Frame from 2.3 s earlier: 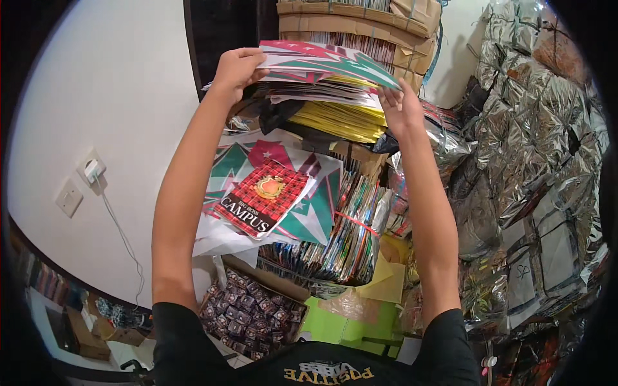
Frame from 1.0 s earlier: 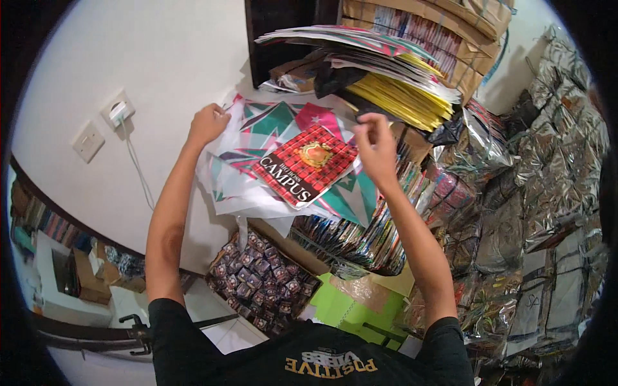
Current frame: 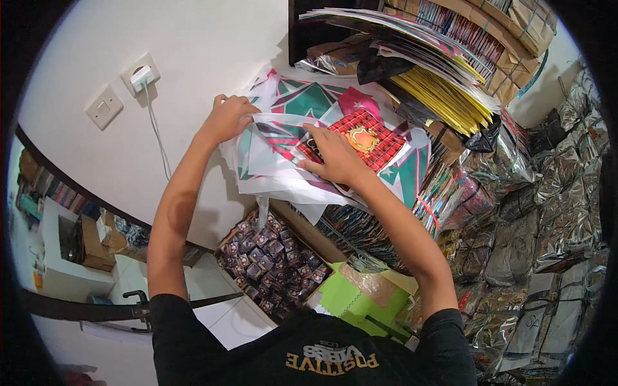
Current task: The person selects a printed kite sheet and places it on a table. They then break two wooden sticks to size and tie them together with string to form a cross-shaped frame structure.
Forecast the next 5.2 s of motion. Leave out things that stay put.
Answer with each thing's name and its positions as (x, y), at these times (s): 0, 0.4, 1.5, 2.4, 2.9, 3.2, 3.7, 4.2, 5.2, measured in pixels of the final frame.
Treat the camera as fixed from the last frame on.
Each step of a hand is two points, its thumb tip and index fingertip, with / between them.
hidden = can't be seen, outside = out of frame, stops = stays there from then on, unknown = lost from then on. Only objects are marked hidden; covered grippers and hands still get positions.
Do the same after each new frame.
printed kite sheet with green and pink star design: (285, 124) (286, 119) (232, 191) (303, 323) (330, 333) (344, 354) (385, 385) outside outside
left hand: (247, 120)/(256, 114) (223, 81)/(235, 72) (138, 160)/(145, 125) (251, 326)/(229, 296) outside/(353, 375) outside outside outside outside
right hand: (304, 162)/(310, 124) (317, 157)/(327, 118) (333, 200)/(346, 158) (345, 360)/(368, 345) (341, 384)/(381, 374) outside outside outside outside

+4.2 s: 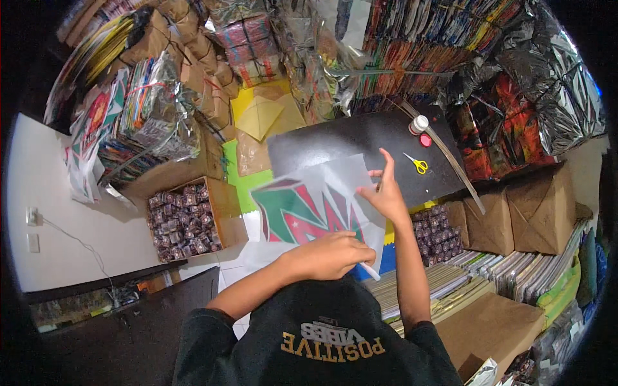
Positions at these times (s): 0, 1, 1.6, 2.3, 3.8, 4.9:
printed kite sheet with green and pink star design: (311, 210) (363, 144) (348, 162) (333, 160) (338, 168) (348, 164)
left hand: (352, 264)/(365, 260) (372, 198)/(383, 192) (320, 213)/(326, 204) (261, 187)/(262, 174) (326, 181)/(307, 151) (361, 181)/(353, 159)
right hand: (362, 191)/(384, 152) (412, 164)/(422, 140) (379, 172)/(375, 151) (368, 181)/(365, 157) (389, 190)/(393, 169) (452, 166)/(458, 156)

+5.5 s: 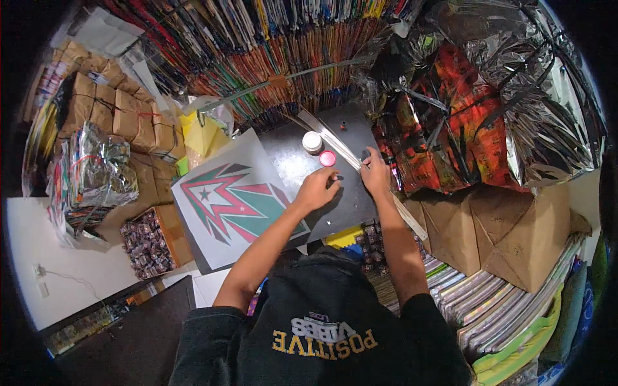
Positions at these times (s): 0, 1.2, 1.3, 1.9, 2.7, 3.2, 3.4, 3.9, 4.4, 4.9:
thin wooden stick: hidden (268, 161) (264, 170) (203, 207) (208, 217) (245, 204) (253, 201) (259, 201) (260, 202) (247, 211)
left hand: (338, 184)/(337, 175) (271, 162)/(273, 152) (256, 165)/(257, 155) (174, 203)/(175, 196) (152, 218)/(147, 211) (170, 209)/(166, 201) (173, 208)/(172, 199) (188, 203)/(189, 196) (237, 203)/(238, 198) (242, 207)/(246, 205)
right hand: (363, 167)/(369, 149) (338, 215)/(345, 192) (335, 219)/(340, 196) (321, 215)/(336, 196) (335, 203)/(362, 189) (374, 188)/(393, 177) (382, 183)/(399, 173) (379, 186)/(394, 176) (365, 194)/(382, 182) (347, 203)/(358, 189)

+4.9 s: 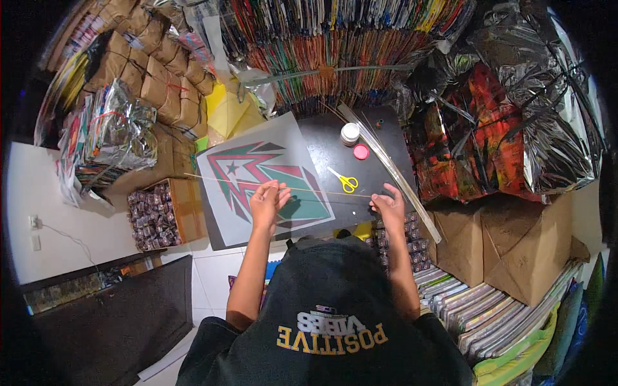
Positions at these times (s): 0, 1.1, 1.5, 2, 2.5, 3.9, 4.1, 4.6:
thin wooden stick: (280, 187) (300, 198) (301, 197) (303, 195) (300, 196) (322, 197) stops
left hand: (274, 184)/(277, 183) (290, 192)/(289, 193) (291, 191)/(290, 192) (294, 191)/(293, 192) (292, 190)/(291, 195) (346, 122)/(346, 121) (345, 120)/(345, 120) (344, 114)/(346, 114)
right hand: (375, 196)/(385, 185) (383, 153)/(388, 136) (383, 152)/(387, 137) (381, 154)/(386, 136) (382, 153)/(388, 136) (396, 183)/(403, 166) stops

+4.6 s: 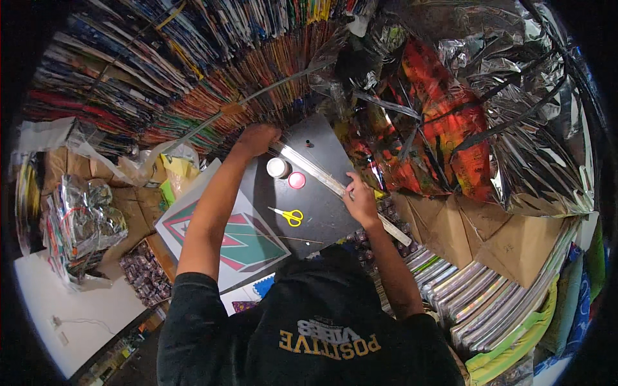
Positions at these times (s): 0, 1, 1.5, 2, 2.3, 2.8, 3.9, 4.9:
thin wooden stick: (309, 170) (266, 179) (246, 208) (244, 234) (250, 243) (243, 234) (222, 238) (162, 257)
left hand: (271, 139)/(274, 137) (193, 171)/(191, 168) (167, 213)/(165, 208) (181, 258)/(178, 250) (210, 268)/(210, 261) (192, 263)/(190, 259) (179, 253)/(180, 244) (164, 258)/(164, 247)
right hand: (348, 192)/(349, 175) (347, 192)/(346, 179) (342, 192)/(339, 184) (328, 201)/(327, 185) (308, 209)/(306, 194) (324, 196)/(326, 180) (316, 219)/(314, 208) (321, 210)/(322, 204)

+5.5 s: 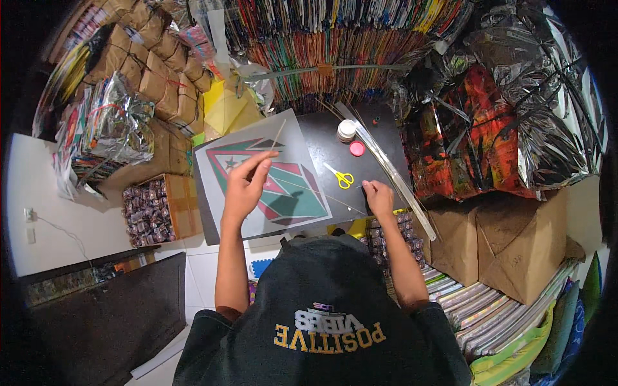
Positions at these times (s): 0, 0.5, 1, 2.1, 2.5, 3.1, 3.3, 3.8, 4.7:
thin wooden stick: (323, 195) (323, 195) (297, 190) (265, 155) (231, 151) (226, 150) (230, 147) (225, 147) (210, 170)
thin wooden stick: (270, 152) (256, 177) (263, 188) (292, 182) (300, 172) (314, 175) (314, 177) (314, 179) (329, 198)
left hand: (267, 162)/(274, 155) (253, 191)/(258, 184) (255, 204)/(261, 194) (284, 192)/(285, 185) (292, 185)/(295, 179) (303, 189)/(305, 183) (305, 191)/(306, 187) (304, 193)/(304, 188) (300, 197)/(302, 189)
right hand: (367, 182)/(370, 188) (341, 186)/(348, 188) (334, 197)/(333, 189) (335, 200)/(336, 188) (323, 203)/(326, 187) (316, 194)/(329, 167) (316, 193)/(332, 165) (318, 197)/(337, 167) (315, 199)/(331, 168)

